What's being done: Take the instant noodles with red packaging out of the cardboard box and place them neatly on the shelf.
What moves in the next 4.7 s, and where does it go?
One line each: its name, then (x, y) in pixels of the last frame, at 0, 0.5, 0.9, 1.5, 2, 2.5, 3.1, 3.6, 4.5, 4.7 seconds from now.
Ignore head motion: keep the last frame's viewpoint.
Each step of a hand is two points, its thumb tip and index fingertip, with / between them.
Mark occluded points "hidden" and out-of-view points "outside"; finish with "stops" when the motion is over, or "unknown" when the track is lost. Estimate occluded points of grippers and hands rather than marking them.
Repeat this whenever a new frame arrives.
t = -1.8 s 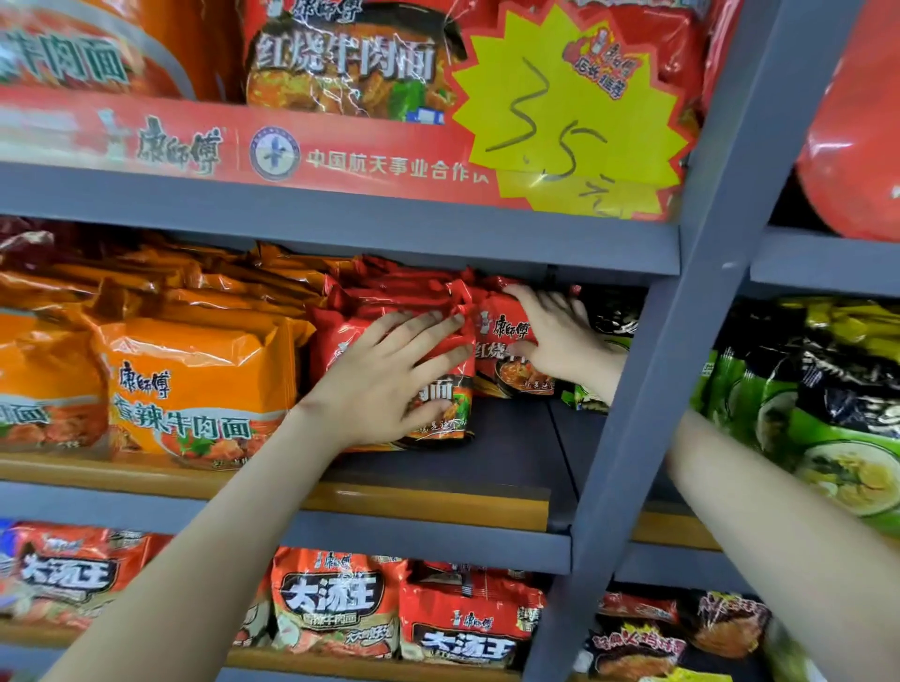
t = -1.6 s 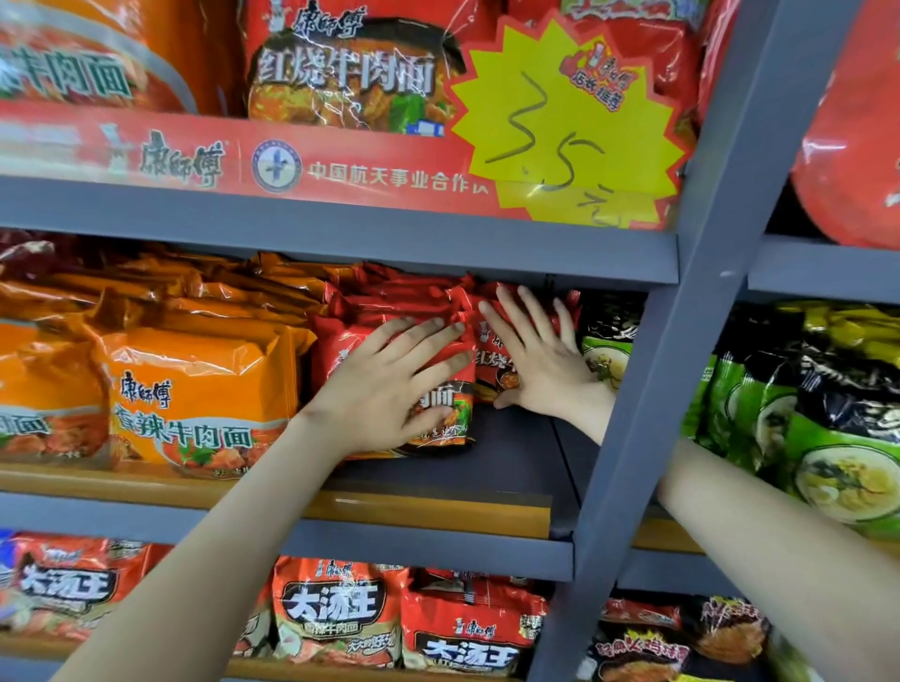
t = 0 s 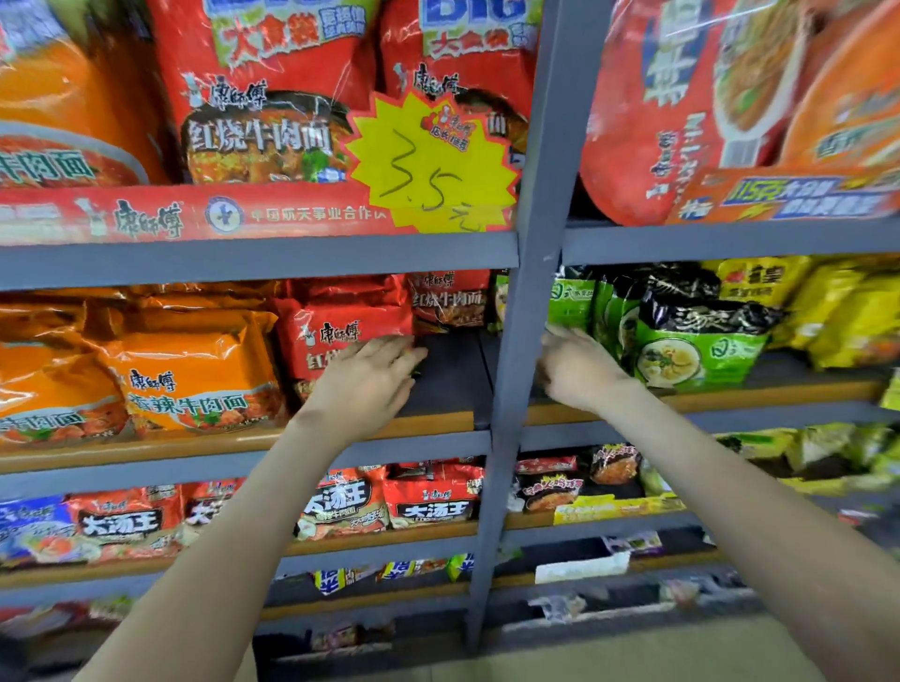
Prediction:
red instant noodle packet: hidden hidden outside outside outside outside outside outside (456, 580) (581, 523)
left hand: (403, 382)/(404, 366) (431, 499)/(430, 482) outside outside outside outside outside outside (420, 621)/(422, 583) (521, 546)/(536, 517)
right hand: (538, 369)/(523, 341) (539, 454)/(546, 463) (353, 647)/(362, 640) outside outside outside outside outside (468, 574)/(459, 548) (570, 518)/(563, 485)

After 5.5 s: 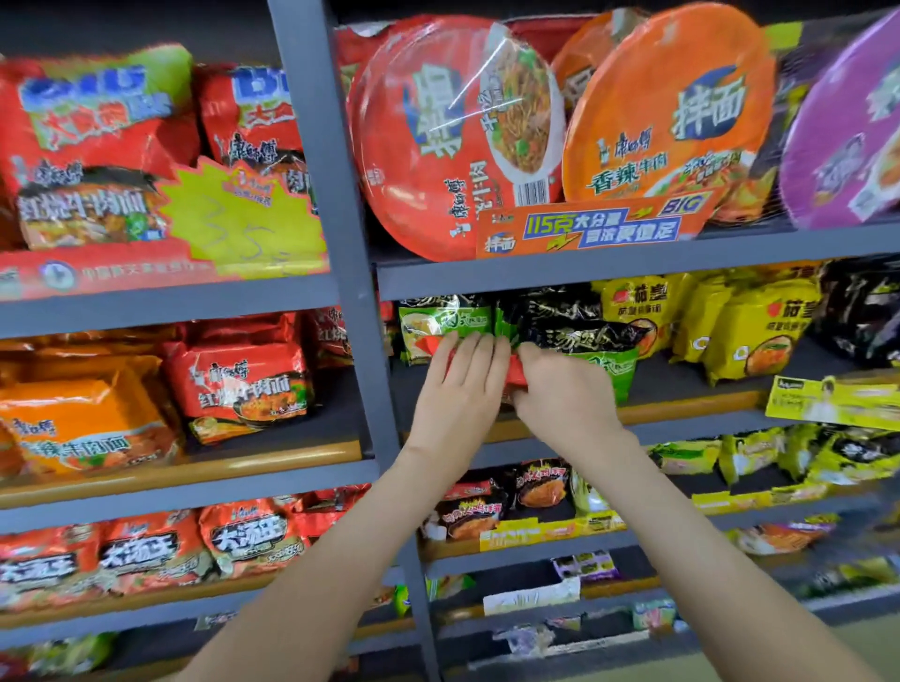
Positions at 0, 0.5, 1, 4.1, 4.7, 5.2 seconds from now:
red instant noodle packet: (495, 366) (467, 359) (457, 357) (329, 340) (338, 341) (338, 341)
left hand: (487, 364)/(495, 346) (441, 359)/(452, 307) (451, 396)/(465, 369) (293, 378)/(304, 344) (283, 493)/(291, 459) outside
right hand: (514, 374)/(519, 355) (471, 354)/(480, 360) (453, 361)/(462, 348) (373, 390)/(366, 327) (399, 470)/(407, 457) outside/(180, 677)

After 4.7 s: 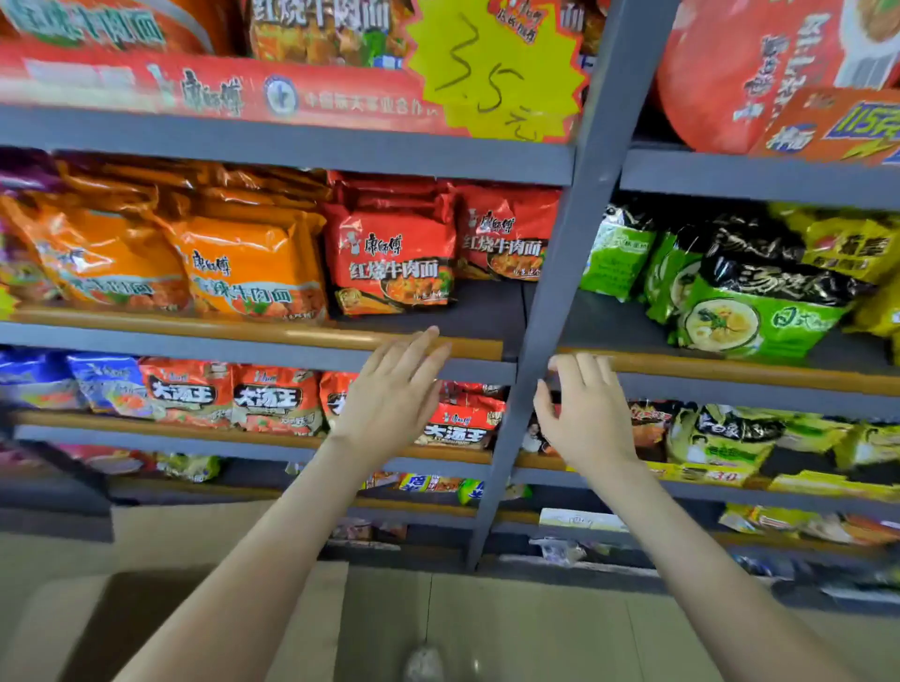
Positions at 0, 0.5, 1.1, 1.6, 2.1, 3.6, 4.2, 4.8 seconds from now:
red instant noodle packet: hidden outside outside outside (158, 664) (521, 453) (687, 385) (657, 293)
left hand: (436, 379)/(439, 349) (197, 586)/(201, 573) outside/(150, 674) outside outside/(150, 659) (485, 444)/(501, 428) (587, 386)/(634, 349) (574, 375)/(626, 327)
right hand: (545, 383)/(555, 371) (311, 543)/(304, 512) (225, 634)/(216, 612) outside/(216, 681) (184, 669)/(179, 674) (534, 499)/(530, 446) (702, 398)/(719, 365) (668, 305)/(688, 300)

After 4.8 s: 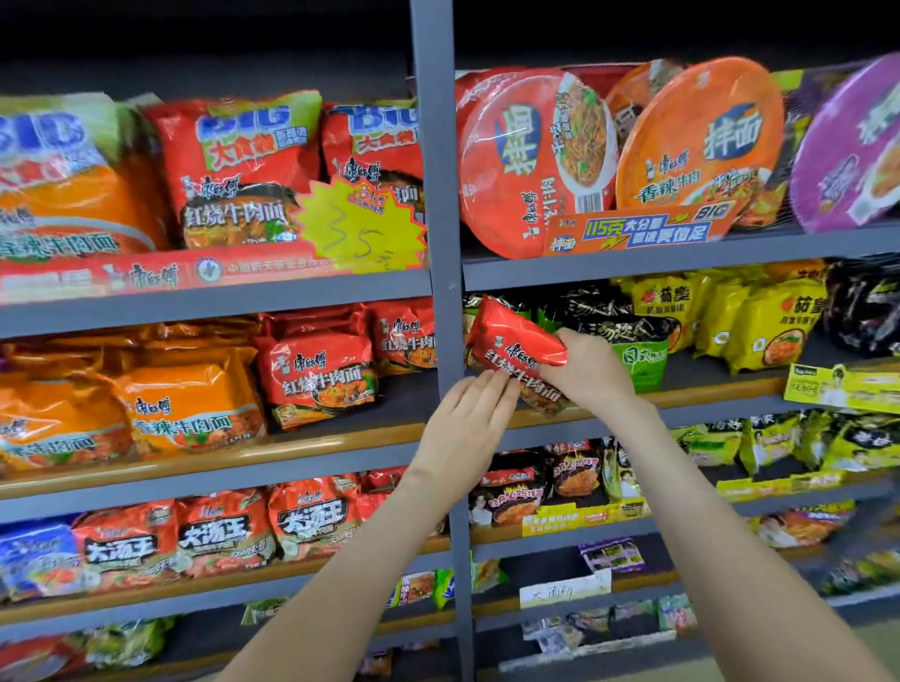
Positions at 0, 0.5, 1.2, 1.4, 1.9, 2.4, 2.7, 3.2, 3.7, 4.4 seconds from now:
red instant noodle packet: (517, 356) (525, 345) (487, 333) (488, 332) (461, 329) (474, 334) (469, 332) (428, 338) (451, 335) (428, 335)
left hand: (479, 432)/(507, 385) (523, 396)/(524, 335) (499, 374)/(476, 333) (486, 373)/(475, 323) (472, 369)/(451, 320) (516, 408)/(522, 388) (380, 391)/(380, 383) (360, 379)/(364, 333) (369, 369)/(381, 331) (371, 340)/(377, 311)
right hand: (536, 362)/(549, 356) (527, 333)/(531, 326) (512, 331)/(491, 291) (516, 360)/(493, 301) (479, 348)/(465, 306) (497, 359)/(485, 299) (485, 349)/(479, 350) (378, 377)/(393, 328) (424, 361)/(438, 345) (404, 381)/(407, 312)

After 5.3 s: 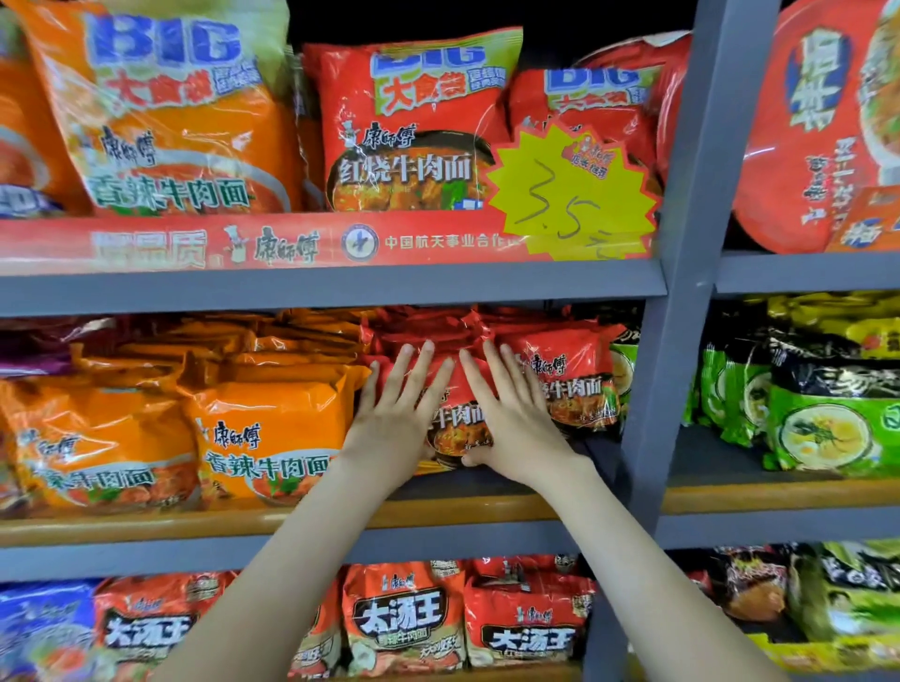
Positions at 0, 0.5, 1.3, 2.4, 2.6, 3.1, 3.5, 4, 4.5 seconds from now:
orange instant noodle packet: (101, 447) (101, 447) (101, 447) (112, 443) (125, 442) (120, 443) (132, 455) (107, 445) (107, 445)
left hand: (437, 439)/(444, 351) (453, 420)/(456, 342) (399, 435)/(414, 393) outside outside (23, 398)/(29, 362) (93, 424)/(85, 405) (248, 474)/(247, 396) (265, 498)/(267, 384)
right hand: (460, 451)/(467, 346) (457, 439)/(463, 350) (440, 452)/(436, 363) (158, 429)/(171, 382) (163, 408)/(160, 383) (149, 400)/(128, 343) (113, 434)/(163, 369) (289, 466)/(293, 392) (299, 484)/(289, 392)

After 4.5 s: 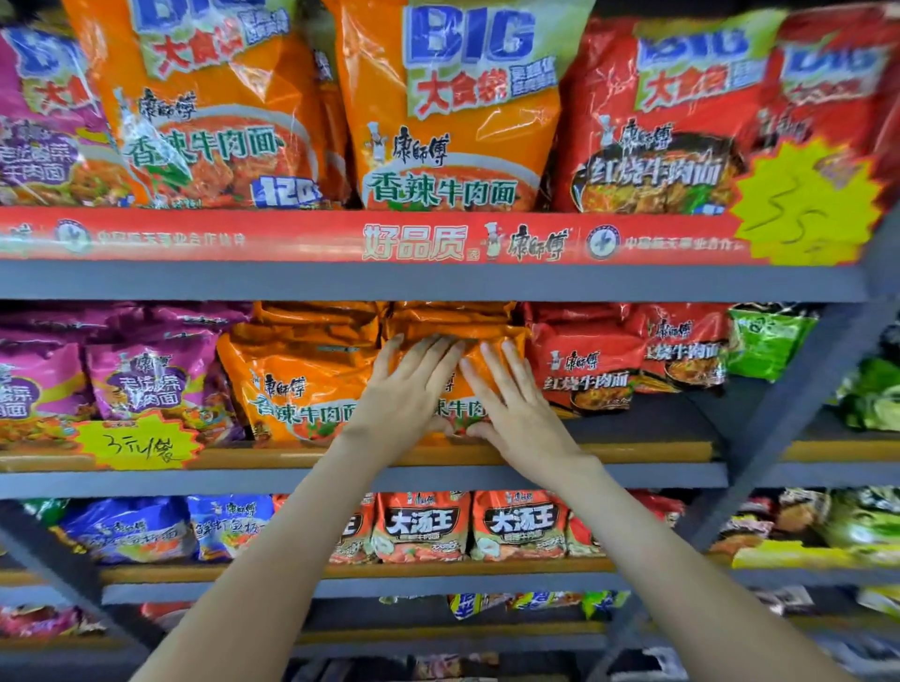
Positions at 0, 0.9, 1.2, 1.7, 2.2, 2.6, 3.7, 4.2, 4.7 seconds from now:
red instant noodle packet: (679, 345) (679, 345) (676, 337) (670, 327) (667, 330) (668, 339) stops
left hand: (441, 437)/(441, 343) (570, 393)/(592, 325) (585, 395)/(606, 336) (650, 366)/(675, 316) (669, 368)/(684, 321) (722, 417)/(703, 376) (745, 348)/(749, 299) (732, 348)/(746, 302) (718, 377)/(727, 327)
right hand: (468, 427)/(468, 353) (562, 401)/(589, 314) (625, 365)/(659, 305) (654, 380)/(699, 313) (661, 365)/(697, 316) (742, 415)/(735, 363) (770, 328)/(752, 292) (749, 329)/(753, 281) (764, 370)/(770, 313)

